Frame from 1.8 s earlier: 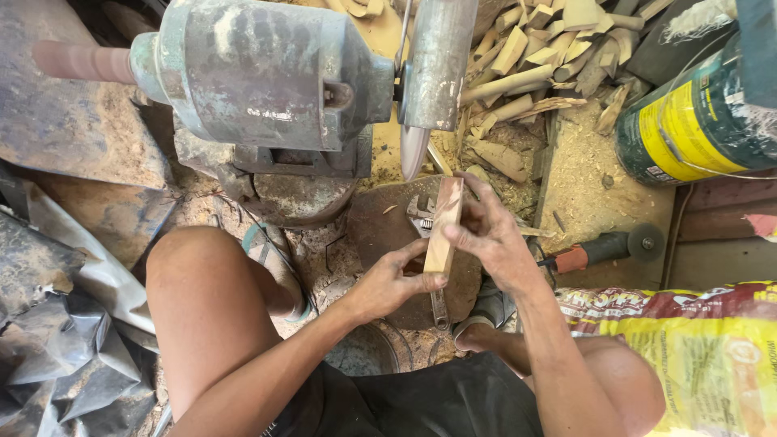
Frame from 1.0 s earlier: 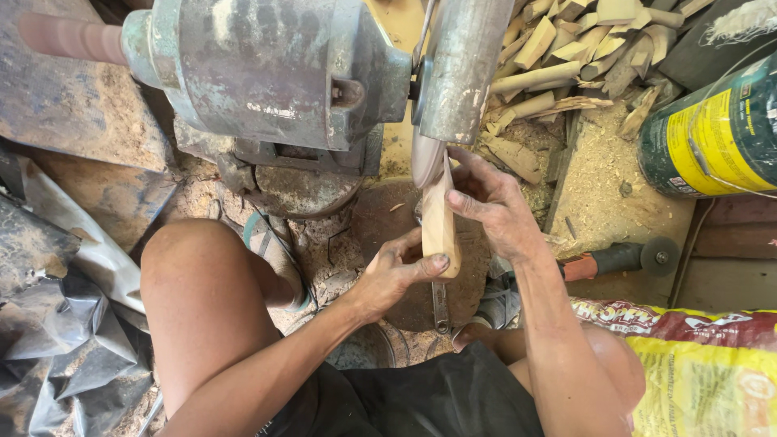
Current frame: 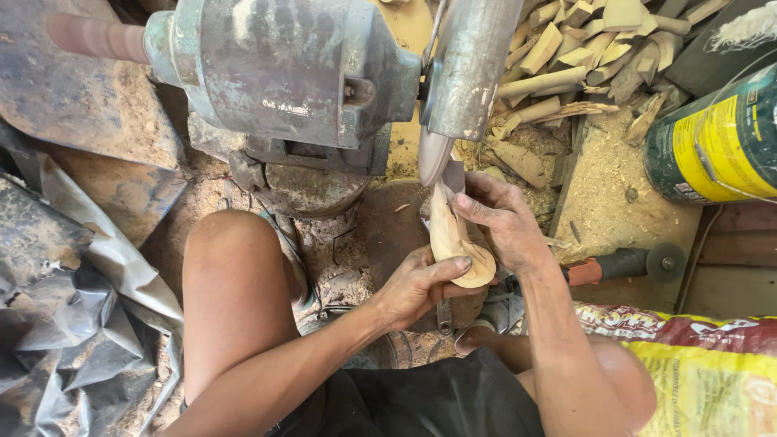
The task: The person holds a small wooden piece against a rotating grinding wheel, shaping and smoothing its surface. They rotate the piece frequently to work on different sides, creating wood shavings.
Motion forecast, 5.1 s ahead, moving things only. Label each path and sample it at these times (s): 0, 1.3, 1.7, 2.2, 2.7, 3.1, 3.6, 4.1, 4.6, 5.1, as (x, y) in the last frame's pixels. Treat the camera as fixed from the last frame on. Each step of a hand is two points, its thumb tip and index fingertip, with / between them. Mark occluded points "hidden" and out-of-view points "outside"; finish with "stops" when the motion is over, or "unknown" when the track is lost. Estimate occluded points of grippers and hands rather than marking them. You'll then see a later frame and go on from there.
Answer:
curved wooden handle piece: (452, 231) (450, 206) (449, 210) (449, 194) (462, 199) (449, 213) (444, 216) (445, 210) (446, 195) (455, 191)
left hand: (463, 258)/(479, 250) (458, 219)/(475, 215) (455, 229)/(473, 220) (452, 202)/(466, 197) (464, 254)/(438, 216) (452, 269)/(436, 229) (459, 270)/(450, 234) (457, 249)/(454, 230) (460, 229)/(460, 215) (468, 231)/(454, 206)
right hand: (458, 201)/(447, 179) (456, 157)/(447, 148) (453, 164)/(446, 148) (457, 148)/(448, 143) (474, 191)/(484, 138) (459, 213)/(465, 154) (453, 205)/(447, 163) (451, 181)/(449, 150) (457, 158)/(452, 143) (474, 150)/(463, 135)

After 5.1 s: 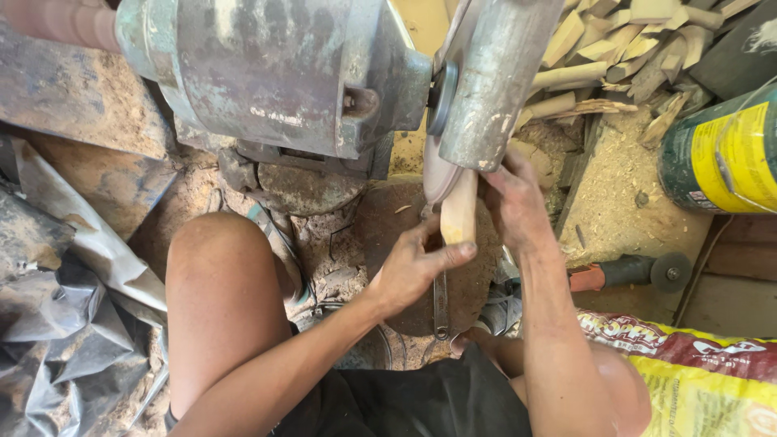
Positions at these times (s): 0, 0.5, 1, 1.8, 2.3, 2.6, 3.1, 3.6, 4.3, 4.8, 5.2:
curved wooden handle piece: (459, 204) (445, 233) (448, 214) (456, 207) (457, 200) (458, 199) (451, 206) (450, 227) (450, 213) (458, 200) (458, 195)
left hand: (471, 250)/(457, 217) (460, 291)/(458, 255) (468, 263)/(461, 228) (467, 234)/(463, 208) (465, 221)/(462, 197) (467, 220)/(463, 198) (459, 241)/(457, 215) (465, 286)/(459, 247) (469, 258)/(465, 226) (468, 225)/(465, 199) (469, 213)/(465, 196)
right hand: (482, 162)/(471, 143) (459, 184)/(447, 157) (465, 151)/(443, 156) (469, 137)/(465, 133) (469, 131)/(461, 126) (469, 130)/(459, 128) (453, 150)/(451, 137) (463, 170)/(448, 155) (468, 144)/(450, 152) (468, 124)/(463, 116) (479, 128)/(472, 124)

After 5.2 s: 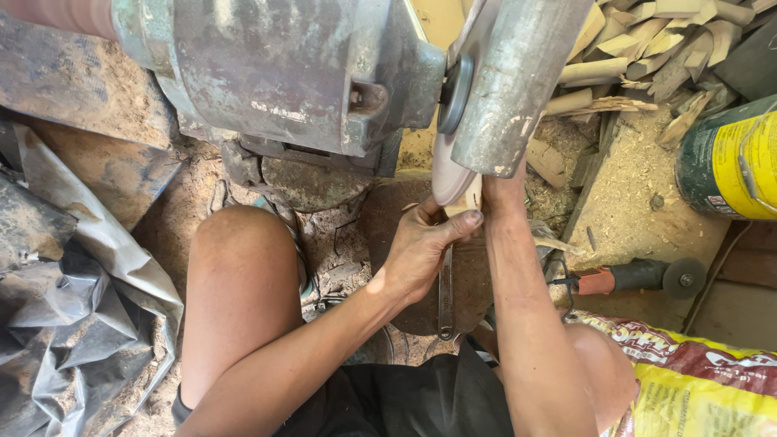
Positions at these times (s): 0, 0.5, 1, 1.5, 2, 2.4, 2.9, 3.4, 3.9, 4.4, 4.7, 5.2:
curved wooden handle piece: (466, 198) (487, 211) (464, 210) (467, 207) (487, 266) (469, 235) (464, 219) (468, 222) (470, 233) (465, 242) (461, 242) (460, 233)
left hand: (476, 218)/(474, 199) (496, 274)/(478, 237) (477, 240)/(474, 224) (477, 234)/(476, 218) (431, 262)/(464, 222) (455, 257)/(445, 225) (475, 242)/(459, 209) (482, 246)/(473, 215) (485, 252)/(485, 237) (476, 255)/(481, 248) (467, 255)/(475, 259) (459, 287)/(432, 259)
right hand: (491, 128)/(484, 122) (516, 167)/(484, 169) (487, 147)/(463, 156) (490, 152)/(468, 163) (480, 222)/(467, 254) (522, 231)/(489, 221) (497, 219)/(481, 193) (489, 207)/(478, 184) (487, 201)/(479, 179) (480, 202)/(477, 180) (478, 201)/(476, 181) (529, 227)/(504, 204)

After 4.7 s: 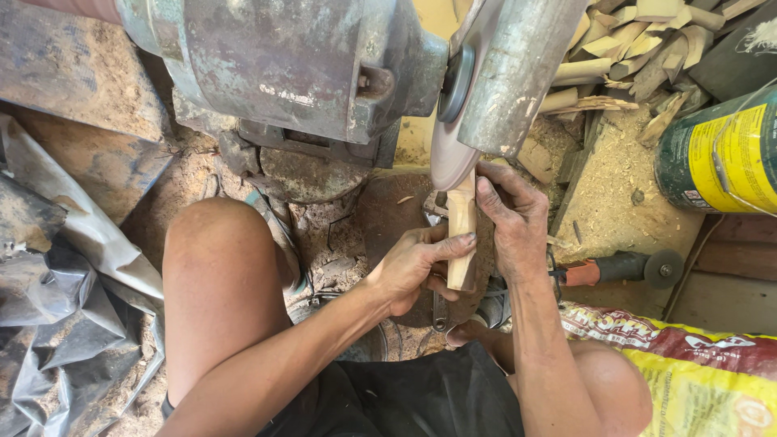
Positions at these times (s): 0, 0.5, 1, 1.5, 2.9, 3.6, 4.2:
curved wooden handle piece: (461, 226) (459, 218) (464, 231) (456, 236) (425, 254) (429, 254) (452, 253)
left hand: (469, 236)/(475, 243) (460, 270)/(431, 246) (448, 268)/(426, 222) (431, 256)/(420, 222) (415, 239)/(421, 222) (423, 246)/(427, 225) (438, 249)/(444, 237)
right hand: (479, 184)/(476, 166) (527, 210)/(502, 189) (545, 219)/(503, 216) (544, 227)/(500, 217) (477, 269)/(454, 262) (464, 265)/(447, 270) (463, 264)/(447, 239)

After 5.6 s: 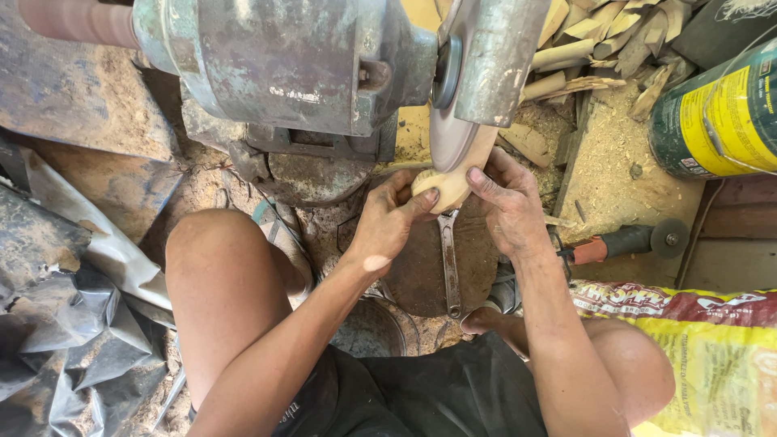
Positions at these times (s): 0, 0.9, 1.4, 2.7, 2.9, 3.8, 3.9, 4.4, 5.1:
left hand: (435, 192)/(434, 176) (435, 189)/(433, 173) (433, 191)/(433, 177) (446, 204)/(441, 191) (450, 198)/(440, 178) (446, 189)/(439, 175) (442, 194)/(435, 180) (450, 201)/(436, 181) (448, 188)/(440, 174)
right hand: (474, 172)/(467, 146) (471, 168)/(463, 144) (468, 169)/(460, 144) (482, 159)/(466, 145) (484, 158)/(469, 141) (479, 159)/(463, 138) (477, 162)/(462, 143) (486, 168)/(474, 143) (481, 156)/(469, 141)

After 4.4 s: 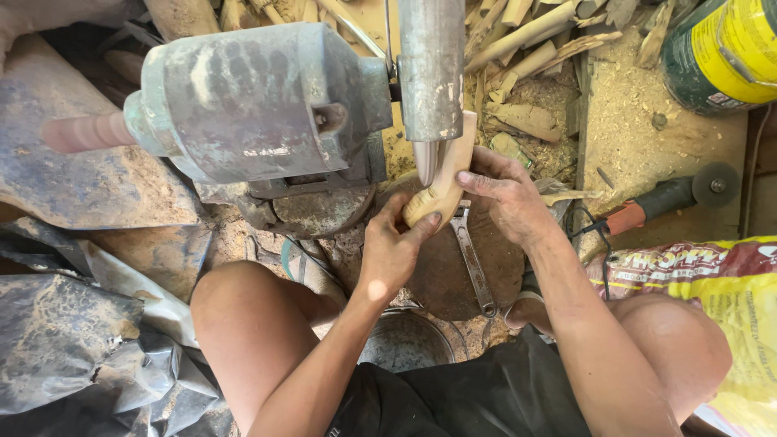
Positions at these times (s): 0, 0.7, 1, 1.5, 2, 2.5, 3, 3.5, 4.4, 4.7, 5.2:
curved wooden handle piece: (449, 177) (441, 188) (439, 188) (441, 191) (443, 195) (465, 248) (446, 212) (424, 203) stops
left hand: (437, 215)/(423, 197) (433, 203)/(426, 188) (431, 200)/(424, 182) (428, 206)/(420, 187) (428, 227)/(422, 212) (443, 238)/(428, 206) (409, 239)/(400, 217) (408, 213)/(410, 204) (408, 208)/(405, 195) (405, 209)/(405, 198) (403, 209)/(405, 202)
right hand: (464, 176)/(451, 151) (456, 165)/(445, 150) (451, 158)/(439, 146) (449, 168)/(440, 149) (449, 193)/(440, 168) (484, 228)/(469, 197) (480, 199)/(479, 164) (464, 189)/(458, 162) (458, 183)/(454, 153) (455, 187)/(454, 156) (454, 188)/(454, 159)

